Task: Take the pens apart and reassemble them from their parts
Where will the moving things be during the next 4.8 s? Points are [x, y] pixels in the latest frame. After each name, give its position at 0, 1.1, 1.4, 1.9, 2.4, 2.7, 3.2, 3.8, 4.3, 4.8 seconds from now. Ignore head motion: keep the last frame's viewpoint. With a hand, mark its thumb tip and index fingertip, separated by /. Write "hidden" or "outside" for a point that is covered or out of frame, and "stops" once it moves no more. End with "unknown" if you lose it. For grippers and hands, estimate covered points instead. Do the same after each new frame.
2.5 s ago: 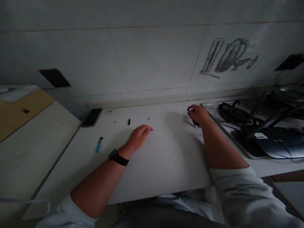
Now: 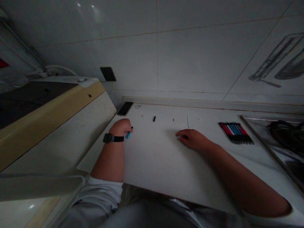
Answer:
blue pen barrel: [129, 133] [172, 125] [170, 123] [172, 126] [173, 129] [174, 130] [176, 131] [185, 129] [185, 147] [184, 145]
small white plastic pen part: [199, 118] [199, 118] [197, 119] [194, 120] [190, 121] [180, 127] hidden hidden hidden hidden
left hand: [139, 126]/[133, 126] [173, 128]/[171, 127] [171, 126]/[169, 125] [172, 132]/[172, 130] [171, 133]/[173, 132] [171, 134]/[174, 132] [172, 135]/[175, 133] [173, 131]/[174, 125] [168, 129]/[169, 125] [142, 116]/[141, 109]
right hand: [179, 139]/[176, 137] [177, 134]/[175, 135] [195, 122]/[194, 117] [202, 124]/[198, 119] [193, 122]/[190, 121] [184, 127]/[183, 125] [180, 130]/[178, 128] [186, 125]/[185, 122] [183, 139]/[180, 138] [181, 134]/[181, 136]

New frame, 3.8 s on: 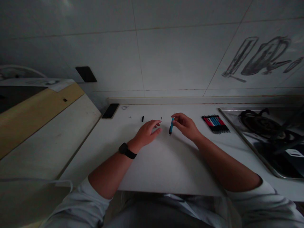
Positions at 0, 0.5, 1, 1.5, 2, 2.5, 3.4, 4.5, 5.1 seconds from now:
blue pen barrel: [171, 125] [173, 143] stops
black pen grip section: [143, 118] [143, 118] [143, 118] [143, 118] [142, 119] [154, 121] [165, 122] [163, 124] [162, 123]
silver pen tip: [130, 117] [130, 117] hidden hidden hidden [136, 116] [156, 121] [158, 124] [157, 123]
left hand: [161, 129]/[162, 123] [156, 127]/[157, 124] [129, 117]/[128, 110] [133, 117]/[134, 117] [133, 114]/[133, 116] [136, 116]/[136, 116] [155, 119]/[155, 123] [157, 123]/[157, 126] [157, 124]/[157, 124]
right hand: [173, 122]/[172, 119] [171, 136]/[169, 135] [169, 131]/[169, 133] [159, 129]/[157, 129] [144, 118]/[141, 118] [155, 121]/[152, 120] [167, 123]/[165, 121] [165, 125]/[163, 124] [165, 126]/[163, 122]

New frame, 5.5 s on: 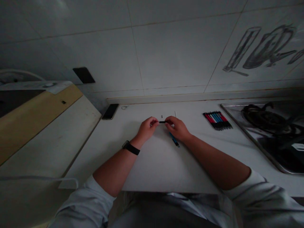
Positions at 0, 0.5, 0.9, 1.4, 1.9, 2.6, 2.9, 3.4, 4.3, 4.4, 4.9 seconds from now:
black pen grip section: [162, 122] [163, 123] [163, 123] [164, 122] [162, 125] [156, 120] [156, 119] [159, 122] [161, 124] stops
small dark pen spring: [161, 117] [161, 117] [161, 117] [161, 117] [161, 117] [161, 117] [163, 117] [165, 118] [164, 123] hidden hidden
right hand: [166, 124]/[165, 123] [165, 124]/[165, 123] [166, 124]/[165, 124] [167, 123]/[165, 122] [165, 125]/[163, 124] [167, 118]/[163, 116] [163, 116]/[162, 117] [168, 119]/[165, 118] [166, 122]/[165, 122] [170, 118]/[168, 116] [180, 119]/[176, 117]

